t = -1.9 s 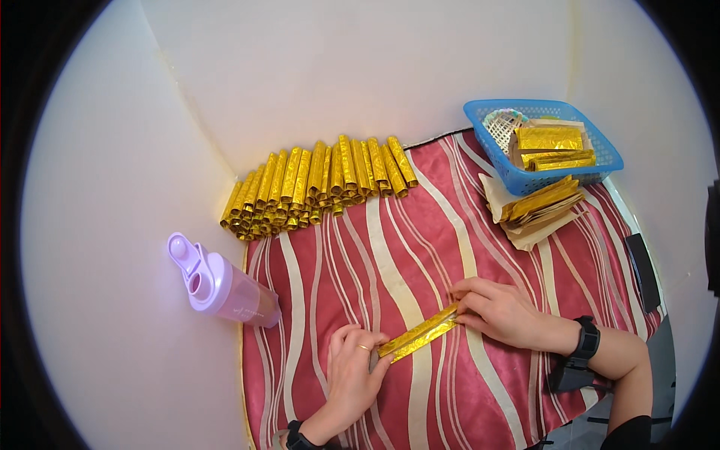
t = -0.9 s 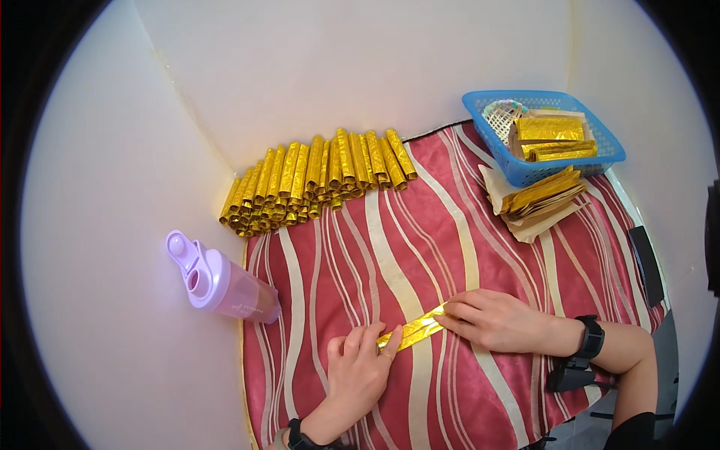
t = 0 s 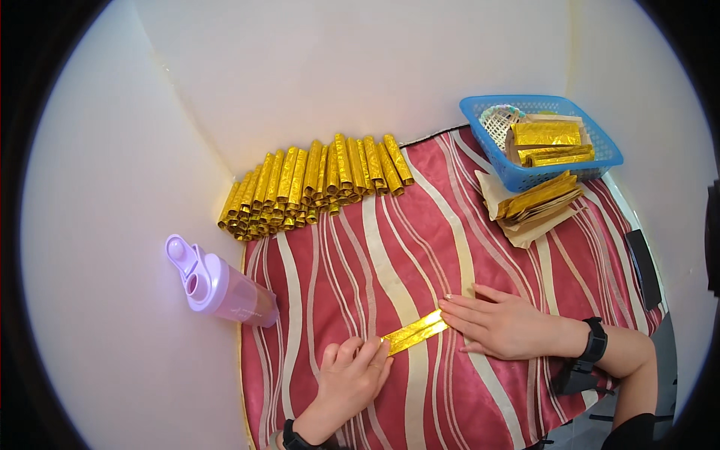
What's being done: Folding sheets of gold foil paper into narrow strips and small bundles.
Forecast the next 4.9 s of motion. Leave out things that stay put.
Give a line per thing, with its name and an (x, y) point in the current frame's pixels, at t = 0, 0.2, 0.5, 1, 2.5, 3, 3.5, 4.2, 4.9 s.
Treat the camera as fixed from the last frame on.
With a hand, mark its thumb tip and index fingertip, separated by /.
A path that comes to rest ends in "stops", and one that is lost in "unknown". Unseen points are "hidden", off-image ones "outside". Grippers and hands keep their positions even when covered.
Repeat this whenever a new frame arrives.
gold foil paper strip: (415, 332) (415, 331) (414, 325) (416, 322) (416, 338) (428, 341) (430, 350) (425, 333) (430, 331)
left hand: (383, 361)/(386, 344) (386, 359)/(386, 347) (383, 348)/(377, 344) (381, 339)/(378, 331) (425, 340)/(422, 332) (423, 346)/(425, 336) (418, 356)/(421, 344) (400, 343)/(401, 337) (407, 355)/(403, 347)
right hand: (466, 346)/(449, 316) (466, 335)/(448, 315) (461, 320)/(450, 310) (448, 311)/(444, 301) (446, 340)/(440, 329) (447, 347)/(443, 338) (458, 352)/(459, 344) (463, 333)/(448, 325) (470, 323)/(455, 316)

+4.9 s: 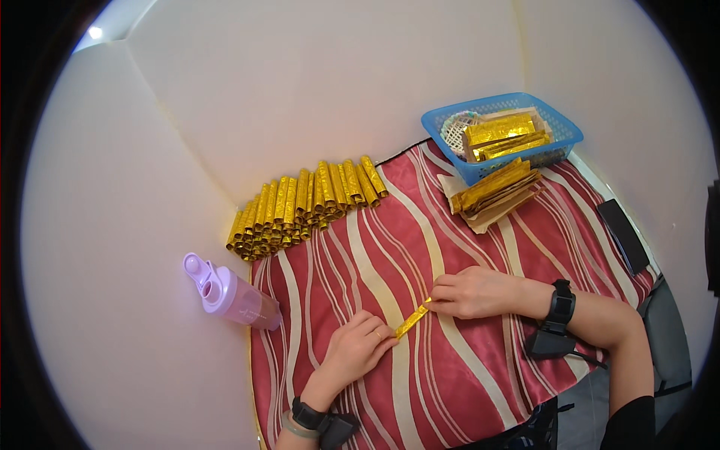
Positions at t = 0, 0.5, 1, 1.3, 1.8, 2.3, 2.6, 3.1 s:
gold foil paper strip: (413, 319) (420, 313) (416, 319) (417, 316) (403, 334) (397, 337) (398, 336) (403, 331)
left hand: (394, 344)/(389, 336) (384, 343)/(414, 322) (370, 352)/(404, 331) (362, 361)/(395, 340) (363, 367)/(395, 342) (345, 366)/(379, 350) (378, 337)/(380, 300) (391, 352)/(384, 300)
right hand: (449, 310)/(434, 304) (456, 312)/(438, 303) (450, 334)/(428, 302) (458, 319)/(440, 287) (426, 366)/(399, 318) (433, 374)/(396, 328) (434, 373)/(397, 328) (445, 359)/(416, 304)

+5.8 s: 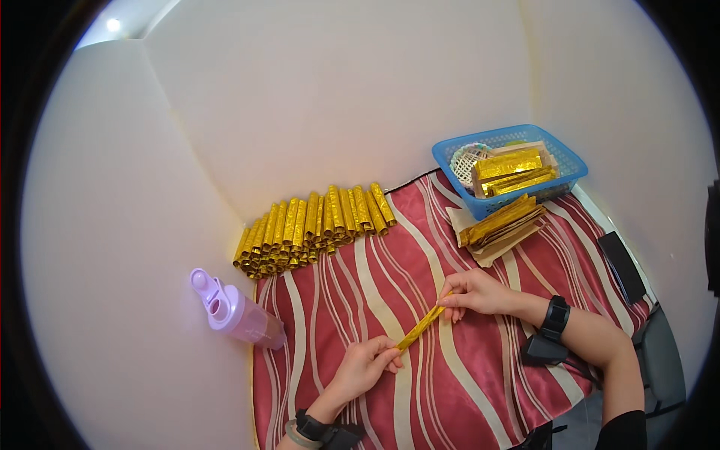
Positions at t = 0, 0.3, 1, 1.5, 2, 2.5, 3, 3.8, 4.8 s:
gold foil paper strip: (421, 327) (419, 339) (419, 377) (439, 387) (437, 397) (430, 409) (427, 412) stops
left hand: (397, 349)/(399, 352) (406, 360)/(410, 357) (419, 364)/(415, 324) (409, 364)/(410, 346) (412, 364)/(413, 361) (412, 371)/(415, 369) (416, 373)/(415, 372) (416, 374)/(413, 372) (417, 380)/(415, 377)
right hand: (439, 301)/(439, 305) (433, 306)/(429, 310) (425, 348)/(420, 331) (428, 357)/(418, 346) (428, 365)/(421, 359) (431, 364)/(425, 365) (431, 367)/(426, 369) stops

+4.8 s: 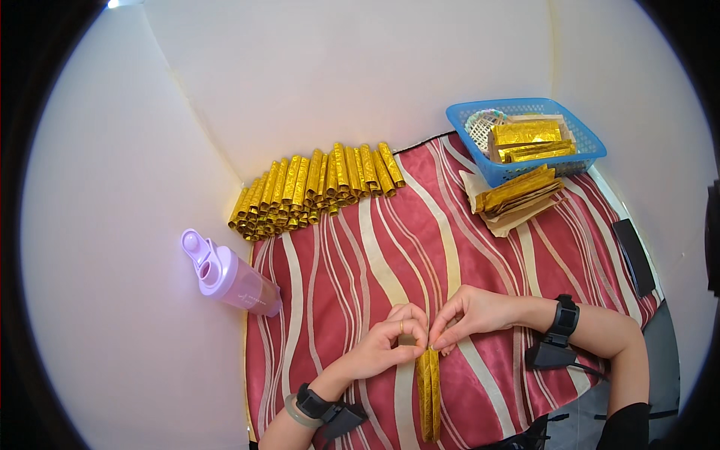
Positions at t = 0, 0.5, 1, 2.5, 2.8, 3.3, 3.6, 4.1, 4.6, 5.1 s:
gold foil paper strip: (429, 394) (426, 392) (427, 392) (397, 268) (395, 272) (390, 285) (390, 287) (432, 368) (408, 369) (408, 373)
left hand: (421, 356)/(420, 353) (419, 357)/(416, 354) (422, 352)/(418, 350) (350, 280)/(344, 270) (348, 279)/(345, 271) (340, 280)/(341, 276) (341, 277)/(345, 271) (416, 327)/(420, 325) (414, 319)/(422, 327) (417, 321)/(424, 330)
right hand: (435, 345)/(426, 346) (436, 346)/(425, 347) (435, 345)/(425, 345) (447, 266)/(444, 268) (445, 275)/(441, 276) (438, 292)/(437, 298) (436, 297)/(434, 303) (428, 319)/(419, 313) (433, 326)/(428, 326) (435, 328)/(429, 327)

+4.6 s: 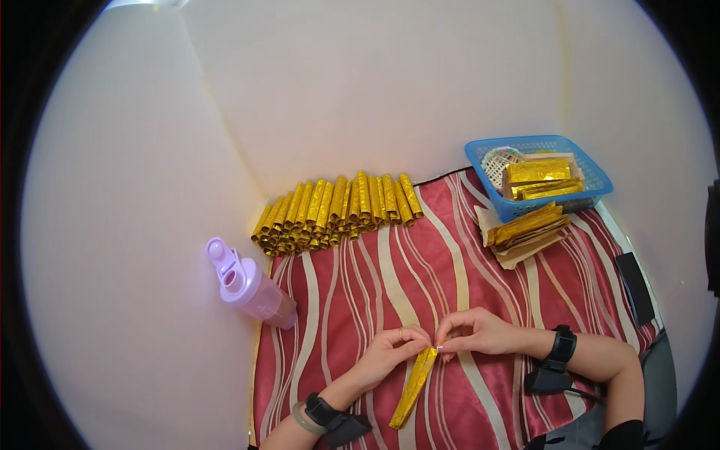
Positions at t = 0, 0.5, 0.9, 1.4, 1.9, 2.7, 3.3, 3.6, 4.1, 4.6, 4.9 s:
gold foil paper strip: (414, 387) (413, 390) (412, 389) (413, 390) (412, 390) (413, 390) (416, 392) (415, 389) (416, 350) (422, 343) (423, 342)
left hand: (422, 341)/(430, 349) (426, 343)/(431, 351) (428, 344)/(433, 352) (431, 342)/(435, 354) (433, 345)/(437, 353) (430, 342)/(433, 353) (432, 346)/(435, 352) (430, 343)/(432, 349) (427, 349)/(428, 314) (427, 352)/(432, 317) (427, 351)/(433, 317)
right hand: (441, 348)/(435, 347) (442, 350)/(436, 349) (442, 354)/(437, 350) (444, 356)/(440, 355) (444, 357)/(441, 357) (445, 355)/(440, 354) (444, 356)/(441, 354) (442, 354)/(439, 350) (442, 323)/(442, 320) stops

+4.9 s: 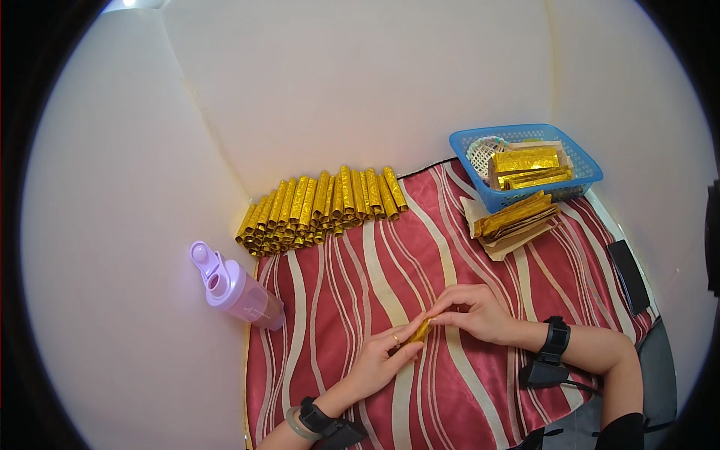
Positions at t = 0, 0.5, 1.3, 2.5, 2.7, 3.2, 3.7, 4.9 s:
gold foil paper strip: (413, 339) (415, 319) (409, 299) (275, 202) (280, 197) hidden hidden hidden
tan-backed gold foil sheet: hidden hidden hidden hidden hidden hidden (505, 232) (418, 297)
left hand: (418, 347)/(422, 313) (402, 334)/(408, 316) (379, 323)/(375, 300) (277, 223)/(273, 206) (277, 222)/(277, 207) (326, 228)/(333, 218) (416, 319)/(425, 307) (410, 345)/(401, 343)
right hand: (434, 319)/(427, 313) (439, 308)/(433, 303) (448, 286)/(443, 266) (433, 286)/(422, 283) (431, 288)/(419, 287) (482, 239)/(478, 224) (488, 269)/(494, 261) (460, 289)/(460, 254)

